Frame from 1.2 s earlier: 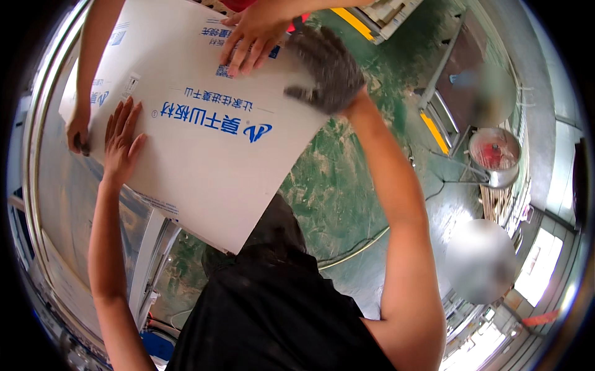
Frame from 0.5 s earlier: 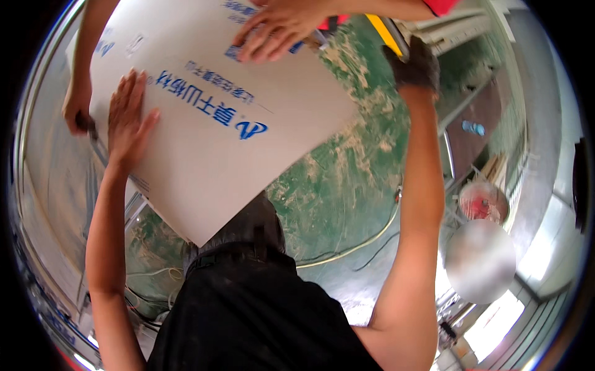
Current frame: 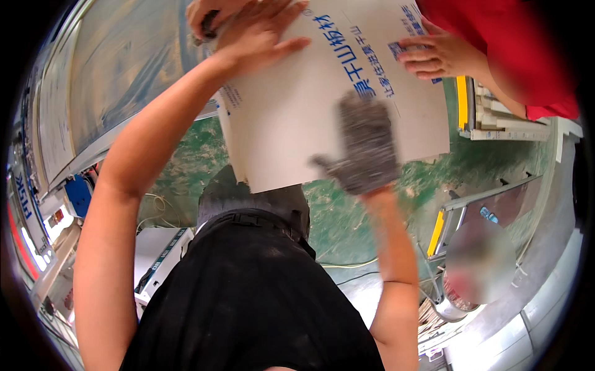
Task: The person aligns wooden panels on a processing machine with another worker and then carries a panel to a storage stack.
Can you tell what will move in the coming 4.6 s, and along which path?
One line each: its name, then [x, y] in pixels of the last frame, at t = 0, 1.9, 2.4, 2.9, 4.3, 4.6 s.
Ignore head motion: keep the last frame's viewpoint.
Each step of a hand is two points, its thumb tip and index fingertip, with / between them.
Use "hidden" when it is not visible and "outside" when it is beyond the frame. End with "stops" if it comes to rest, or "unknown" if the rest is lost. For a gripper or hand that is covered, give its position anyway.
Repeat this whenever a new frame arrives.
left hand: [308, 40]/[306, 1] [273, 234]/[267, 227] [281, 240]/[277, 236] [268, 245]/[268, 242] [130, 218]/[128, 214] [76, 182]/[73, 178]
right hand: [309, 160]/[340, 102] [259, 134]/[236, 117] [297, 194]/[266, 180] [279, 169]/[269, 168] [112, 150]/[105, 120] [109, 156]/[104, 125]

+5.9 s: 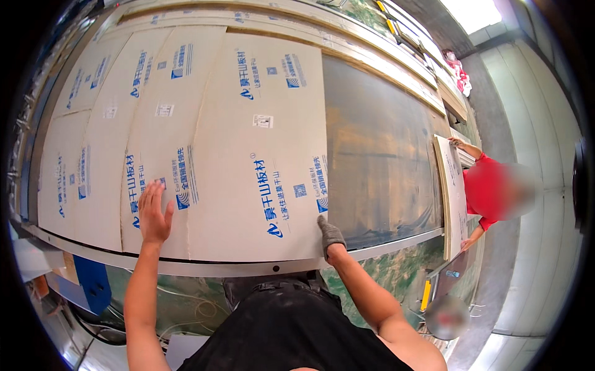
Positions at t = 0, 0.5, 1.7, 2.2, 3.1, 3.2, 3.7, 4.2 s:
wide white panel with blue print: [262, 134] [268, 149] [428, 183] [435, 186] [442, 180] stops
left hand: [169, 202]/[160, 186] [187, 155]/[178, 144] [397, 173]/[390, 174] [410, 183]/[406, 185] [369, 142]/[364, 141] [366, 140]/[362, 139] [369, 150]/[369, 151] [372, 146]/[371, 148]
right hand: [318, 218]/[313, 224] [323, 221]/[319, 227] [443, 226]/[437, 225] [449, 220]/[445, 223] [417, 266]/[416, 243] [417, 249]/[413, 227] [400, 103]/[401, 88] [408, 156]/[424, 138]

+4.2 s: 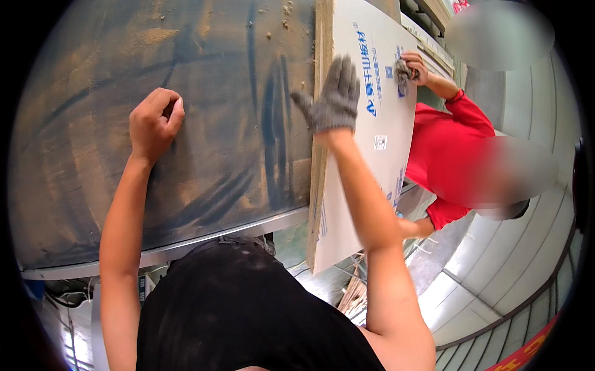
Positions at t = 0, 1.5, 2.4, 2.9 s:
left hand: [176, 98]/[176, 101] [362, 108]/[379, 106] [344, 240]/[363, 222] [348, 235]/[364, 222]
right hand: [291, 94]/[342, 59] [318, 246]/[352, 253] [339, 201]/[325, 181] [326, 22]/outside

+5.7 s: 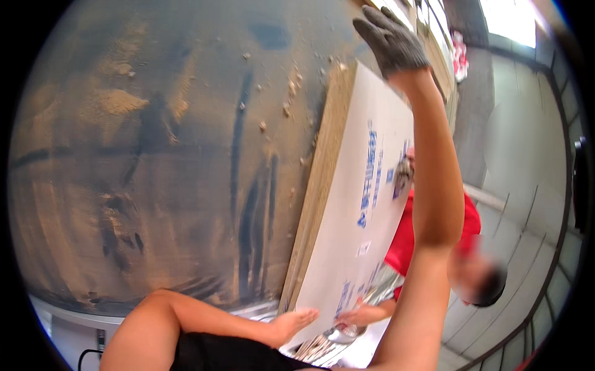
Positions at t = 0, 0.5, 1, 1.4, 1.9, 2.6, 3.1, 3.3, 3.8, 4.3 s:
left hand: [293, 328]/[315, 317] [290, 324]/[314, 317] outside/[302, 365] [312, 296]/[331, 288] [307, 303]/[324, 282] [308, 308]/[323, 286] [210, 341]/[212, 328] [172, 342]/[164, 331] [141, 352]/[139, 351] [88, 344]/[87, 341]
right hand: [375, 40]/[348, 20] [415, 52]/[405, 29] [271, 283]/[310, 253] [304, 314]/[323, 307] [360, 297]/[379, 296] [295, 310]/[326, 292] [318, 287]/[338, 281] [173, 343]/[162, 331] [160, 336]/[148, 329] unknown

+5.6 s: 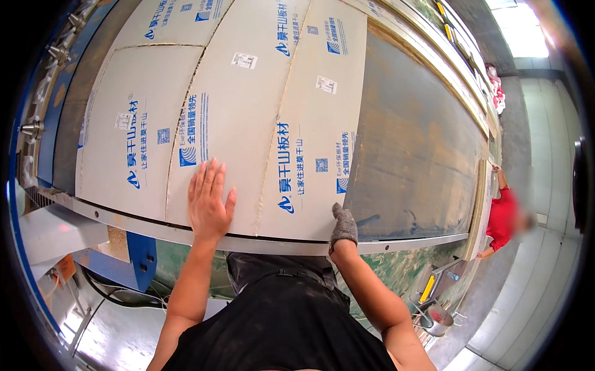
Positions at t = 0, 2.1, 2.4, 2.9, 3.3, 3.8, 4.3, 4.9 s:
long narrow white panel with blue print: [322, 102] [416, 223] [412, 225] [415, 228] [406, 219] [403, 217] [408, 222] [411, 204]
left hand: [232, 191]/[221, 167] [379, 170]/[388, 163] [378, 170]/[390, 159] [381, 166]/[395, 160] [393, 205]/[401, 195] [393, 209]/[395, 190] [390, 220]/[399, 202] [406, 226]/[407, 213]
right hand: [333, 207]/[334, 207] [418, 258]/[425, 253] [384, 207]/[403, 204] [425, 266]/[434, 267] [402, 239]/[420, 230] [415, 259]/[427, 254] [430, 258]/[441, 256] [359, 120]/[380, 98]

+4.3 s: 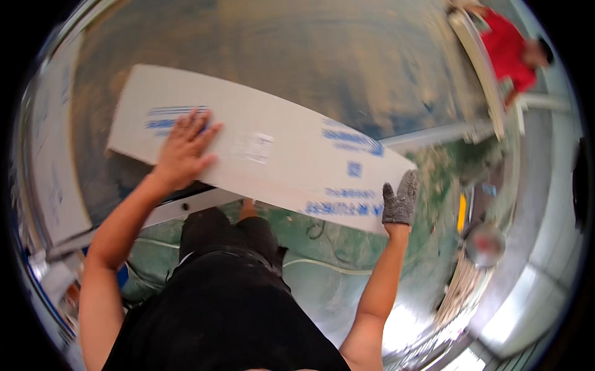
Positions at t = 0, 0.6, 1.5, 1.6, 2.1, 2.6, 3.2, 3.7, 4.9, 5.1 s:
long narrow white panel with blue print: [256, 147] [223, 120] [232, 140] [231, 135] [229, 124] [246, 141] [262, 144] stops
left hand: [213, 158]/[217, 126] [225, 158]/[234, 135] [211, 170]/[212, 128] [211, 173]/[211, 128] [181, 189]/[195, 151] [164, 176]/[182, 146] [129, 121]/[139, 111] [181, 72]/[201, 60] [180, 66]/[199, 50] [177, 63]/[194, 47]
right hand: [384, 189]/[414, 178] [126, 82]/[145, 41] [173, 68]/[167, 63] [179, 42]/[175, 36] [157, 86]/[171, 58] [181, 96]/[180, 71] [250, 164]/[281, 152] [111, 141]/[139, 106] [78, 143]/[86, 110] [91, 138]/[102, 107]

